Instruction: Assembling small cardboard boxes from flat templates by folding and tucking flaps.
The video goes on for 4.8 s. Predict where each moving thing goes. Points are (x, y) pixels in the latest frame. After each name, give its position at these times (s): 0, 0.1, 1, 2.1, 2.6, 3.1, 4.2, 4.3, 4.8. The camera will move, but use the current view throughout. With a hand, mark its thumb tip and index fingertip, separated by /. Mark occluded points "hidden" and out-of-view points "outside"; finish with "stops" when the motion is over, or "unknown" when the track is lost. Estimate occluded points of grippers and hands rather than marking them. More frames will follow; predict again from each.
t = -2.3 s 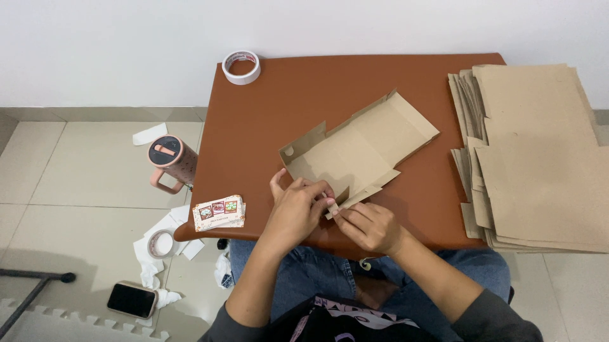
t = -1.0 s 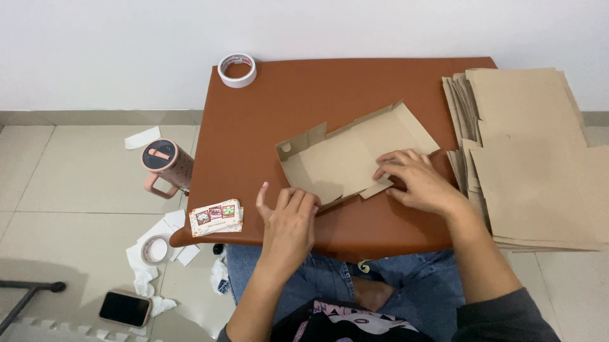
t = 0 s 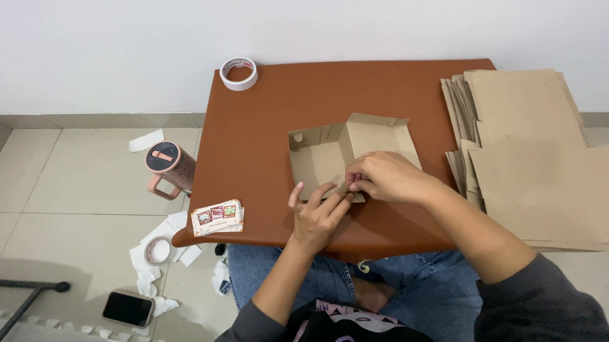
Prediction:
brown cardboard box: (352, 160) (353, 157) (350, 158) (352, 157) (351, 155) (338, 171) (355, 173) stops
left hand: (348, 195)/(346, 202) (349, 196)/(345, 202) (346, 199)/(345, 206) (347, 204)/(343, 186) (343, 198)/(339, 193) (345, 209)/(360, 199) (352, 205)/(351, 204) (356, 207)/(354, 207) (362, 202)/(358, 199)
right hand: (356, 186)/(358, 188) (355, 187)/(357, 190) (350, 186)/(358, 192) (356, 187)/(349, 189) (353, 184)/(349, 186) (386, 179)/(378, 183) (367, 215)/(365, 218) (366, 215)/(367, 221) (366, 210)/(368, 222)

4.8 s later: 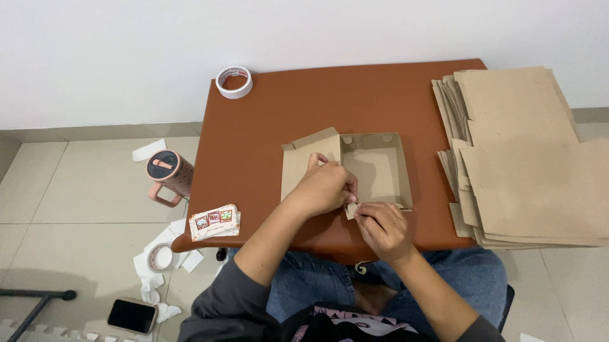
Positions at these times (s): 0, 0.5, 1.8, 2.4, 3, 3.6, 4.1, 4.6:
brown cardboard box: (347, 171) (347, 170) (337, 169) (339, 166) (331, 166) (336, 171) stops
left hand: (353, 202)/(350, 199) (353, 200)/(352, 197) (347, 208)/(344, 203) (346, 199)/(341, 199) (338, 219)/(335, 186) (333, 235)/(331, 216) (320, 237)/(319, 231) (322, 230)/(319, 225)
right hand: (357, 209)/(359, 220) (359, 203)/(361, 214) (356, 198)/(347, 191) (354, 193)/(346, 197) (362, 191)/(361, 193) (357, 209)/(349, 210) (345, 229)/(340, 226) (339, 226)/(336, 230)

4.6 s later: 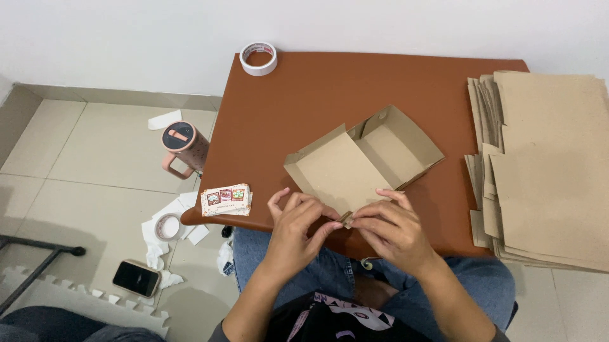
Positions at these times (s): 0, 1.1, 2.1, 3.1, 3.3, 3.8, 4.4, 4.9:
left hand: (340, 224)/(338, 218) (332, 213)/(333, 214) (333, 213)/(334, 214) (346, 233)/(339, 216) (340, 226)/(336, 214) (343, 226)/(339, 219) (339, 219)/(339, 217) (327, 221)/(340, 212)
right hand: (358, 222)/(355, 225) (342, 222)/(344, 229) (343, 222)/(344, 227) (349, 216)/(346, 222) (350, 220)/(342, 219) (350, 212)/(344, 212) (345, 205)/(338, 205) (383, 230)/(378, 238)

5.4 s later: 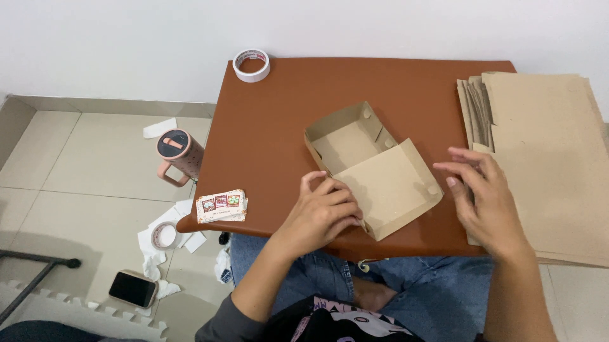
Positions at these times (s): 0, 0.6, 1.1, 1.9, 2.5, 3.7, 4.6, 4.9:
brown cardboard box: (371, 171) (374, 162) (359, 164) (358, 165) (362, 161) (375, 152) (365, 150) (365, 150)
left hand: (356, 222)/(357, 216) (382, 224)/(381, 225) (387, 225)/(387, 228) (388, 223)/(380, 235) (389, 225)/(396, 214) (323, 215)/(323, 204) (319, 212)/(320, 195) (221, 232)/(202, 187)
right hand: (452, 181)/(439, 169) (398, 224)/(399, 223) (398, 220)/(395, 223) (397, 228)/(396, 226) (404, 223)/(402, 223) (456, 165)/(451, 158) (382, 221)/(391, 190) (262, 229)/(255, 194)

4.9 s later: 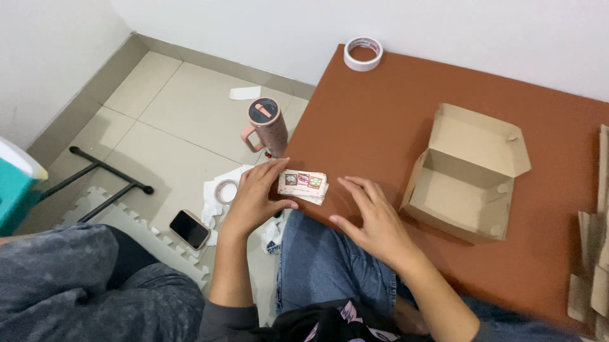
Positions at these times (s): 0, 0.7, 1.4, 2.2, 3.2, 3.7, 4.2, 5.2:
brown cardboard box: (466, 173) (466, 173) (466, 173) (466, 173) (480, 166) (476, 197) (479, 195) (465, 196)
small printed card: (303, 184) (307, 181) (462, 186) (447, 189) (451, 196) hidden hidden hidden
left hand: (295, 211)/(288, 162) (301, 203)/(297, 162) (434, 181)/(444, 161) (435, 170)/(442, 166) (420, 151)/(429, 135) (413, 165)/(436, 154) (412, 222)/(440, 193) (408, 208)/(424, 198)
right hand: (337, 219)/(340, 183) (319, 201)/(321, 171) (483, 190)/(497, 170) (469, 187)/(470, 183) (529, 182)/(539, 165) (515, 203)/(519, 183) (520, 259)/(519, 216) (499, 244)/(500, 224)

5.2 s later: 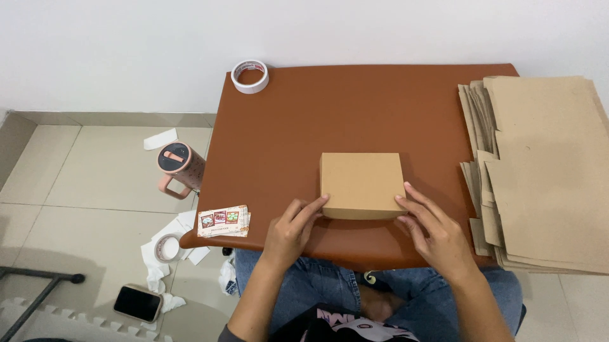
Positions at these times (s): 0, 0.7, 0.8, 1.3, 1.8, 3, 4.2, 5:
brown cardboard box: (362, 185) (360, 179) (358, 168) (330, 101) (307, 76) (241, 58) (249, 61) (249, 61)
white tape roll: (249, 76) (249, 76) (249, 76) (249, 76) (249, 80) (241, 109) stops
flat cardboard template: (550, 169) (550, 169) (550, 169) (550, 169) (550, 169) (550, 169) (550, 169) (563, 153)
left hand: (319, 211)/(327, 198) (327, 205)/(324, 192) (327, 194)/(323, 178) (304, 123)/(302, 110) (248, 108)/(244, 81) (239, 130)/(244, 119) (354, 212)/(353, 181) (465, 228)/(480, 205)
right hand: (405, 217)/(398, 200) (394, 211)/(394, 194) (394, 198)/(389, 180) (362, 122)/(359, 107) (341, 97)/(337, 83) (274, 78)/(270, 66) (367, 227)/(381, 195) (520, 227)/(526, 214)

